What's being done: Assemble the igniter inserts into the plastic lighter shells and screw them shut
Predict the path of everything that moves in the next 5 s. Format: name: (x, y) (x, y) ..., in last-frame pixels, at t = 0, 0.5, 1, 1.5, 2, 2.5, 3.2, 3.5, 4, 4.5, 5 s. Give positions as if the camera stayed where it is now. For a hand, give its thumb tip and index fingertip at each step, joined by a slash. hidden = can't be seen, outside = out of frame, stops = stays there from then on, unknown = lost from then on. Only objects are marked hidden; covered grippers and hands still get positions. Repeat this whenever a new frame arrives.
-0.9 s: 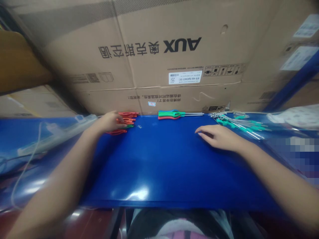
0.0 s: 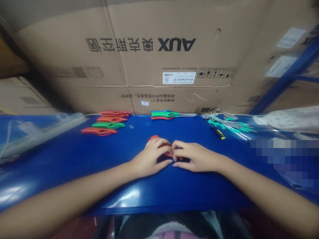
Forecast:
orange plastic lighter shell half: (164, 148) (173, 145) (173, 147) (173, 146) (180, 134) (177, 161) (175, 158) (174, 158) (174, 159) (175, 159) (169, 154)
orange plastic lighter shell half: (164, 151) (174, 149) (173, 150) (174, 149) (174, 145) (173, 145) (174, 147) (173, 147) (175, 150) (174, 147) (174, 147)
left hand: (172, 162)/(173, 155) (168, 152)/(169, 145) (168, 153)/(169, 145) (166, 152)/(169, 144) (163, 149)/(167, 141) (163, 150)/(168, 142) (163, 155)/(169, 151) (164, 154)/(169, 151) (168, 160)/(170, 151) (176, 168)/(184, 156) (168, 159)/(178, 152)
right hand: (176, 166)/(177, 162) (186, 154)/(190, 151) (188, 155)/(191, 153) (185, 155)/(189, 152) (189, 135)/(193, 139) (186, 158)/(190, 154) (186, 155)/(185, 154) (186, 154)/(185, 154) (189, 143)/(187, 142) (227, 124)/(226, 122) (226, 115)/(225, 113)

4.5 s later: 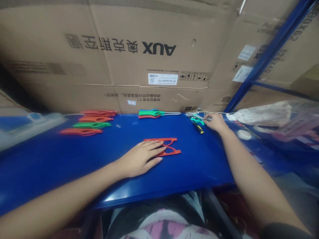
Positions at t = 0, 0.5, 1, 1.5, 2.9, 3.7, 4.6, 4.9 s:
orange plastic lighter shell half: (160, 153) (155, 148) stops
metal nozzle tube with wires and green tip: hidden (206, 111) (180, 131) (178, 138) (178, 145) (178, 145) stops
left hand: (161, 160)/(169, 149) (154, 153)/(164, 146) (154, 154)/(162, 148) (151, 136)/(152, 137) (152, 146)/(157, 145) stops
right hand: (205, 121)/(205, 119) (204, 113)/(203, 112) (176, 131)/(177, 133) (171, 138)/(173, 141) (173, 145)/(175, 148) (174, 145)/(178, 150) (173, 148)/(176, 151) (169, 148)/(171, 148)

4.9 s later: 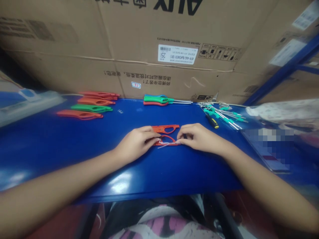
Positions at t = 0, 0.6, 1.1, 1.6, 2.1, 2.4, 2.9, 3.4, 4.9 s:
left hand: (158, 139)/(162, 138) (158, 139)/(161, 138) (157, 141)/(160, 141) (155, 141)/(157, 143) (156, 139)/(157, 141) (157, 139)/(157, 140) (156, 139)/(156, 140) (156, 140)/(154, 142) (163, 154)/(167, 146)
right hand: (177, 142)/(179, 143) (172, 146)/(172, 144) (174, 141)/(175, 140) (175, 143)/(175, 143) (176, 143)/(176, 144) (176, 143)/(176, 144) (175, 142)/(176, 144) (175, 142)/(176, 144) (171, 144)/(171, 146)

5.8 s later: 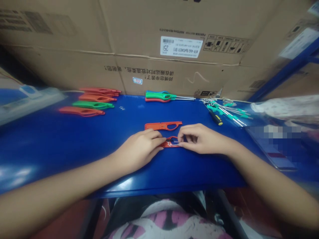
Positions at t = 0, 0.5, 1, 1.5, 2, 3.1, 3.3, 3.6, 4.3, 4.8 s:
metal nozzle tube with wires and green tip: (191, 143) (191, 143) (191, 144) (190, 144) (190, 144) (191, 146) (191, 146) (191, 146) (200, 145) (200, 145)
left hand: (162, 147)/(167, 143) (162, 146)/(169, 142) (161, 147)/(172, 146) (161, 147)/(169, 147) (158, 149)/(168, 147) (163, 147)/(171, 147) (163, 147)/(172, 147) (163, 147)/(172, 148) (163, 147)/(170, 148) (164, 148)/(174, 148)
right hand: (180, 144)/(180, 144) (179, 145)/(182, 146) (178, 144)/(177, 147) (177, 144)/(177, 146) (176, 144)/(177, 146) (173, 146)/(180, 143) (173, 146)/(179, 144) (174, 146)/(179, 143) (224, 106)/(222, 101) (220, 113)/(221, 113)

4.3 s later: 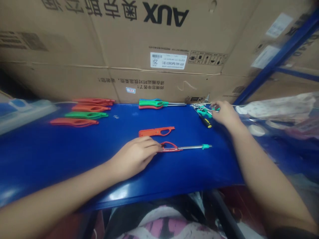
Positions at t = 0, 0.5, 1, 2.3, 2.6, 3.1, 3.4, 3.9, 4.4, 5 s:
orange plastic lighter shell half: (160, 148) (160, 149) (160, 148) (154, 149) stops
small green plastic trigger: hidden (212, 113) (178, 128) (166, 147) (165, 147) (163, 147) stops
left hand: (157, 152)/(164, 153) (158, 153)/(167, 153) (159, 152)/(165, 152) (159, 151)/(160, 148) (158, 151)/(159, 147) (158, 152)/(160, 148) (158, 152)/(159, 148) (158, 151)/(162, 145) (160, 152)/(163, 148) (158, 152)/(165, 145)
right hand: (212, 110)/(209, 106) (209, 116)/(210, 116) (177, 126)/(178, 125) (173, 148)/(174, 151) (172, 149)/(173, 152) (171, 151)/(172, 154) (169, 151)/(171, 154) (172, 150)/(173, 153) (174, 148)/(173, 150) (176, 154)/(173, 154)

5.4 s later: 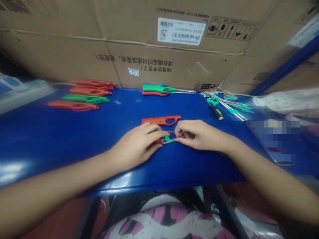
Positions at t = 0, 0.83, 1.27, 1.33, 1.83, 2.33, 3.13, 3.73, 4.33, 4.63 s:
small silvery igniter insert: hidden hidden hidden hidden (229, 95) (178, 119) (162, 124) (162, 130) stops
left hand: (161, 143)/(171, 137) (162, 142)/(171, 137) (162, 147)/(172, 144) (162, 146)/(172, 143) (161, 143)/(171, 144) (168, 133)/(165, 117) (161, 127)/(161, 120) (165, 135)/(162, 131) stops
right hand: (178, 140)/(180, 140) (182, 122)/(181, 124) (226, 101)/(225, 95) (227, 101)/(227, 96) (224, 90)/(228, 86) (177, 121)/(174, 118) (168, 141)/(167, 140) (168, 137)/(168, 135) (169, 128)/(172, 133) (169, 128)/(172, 132)

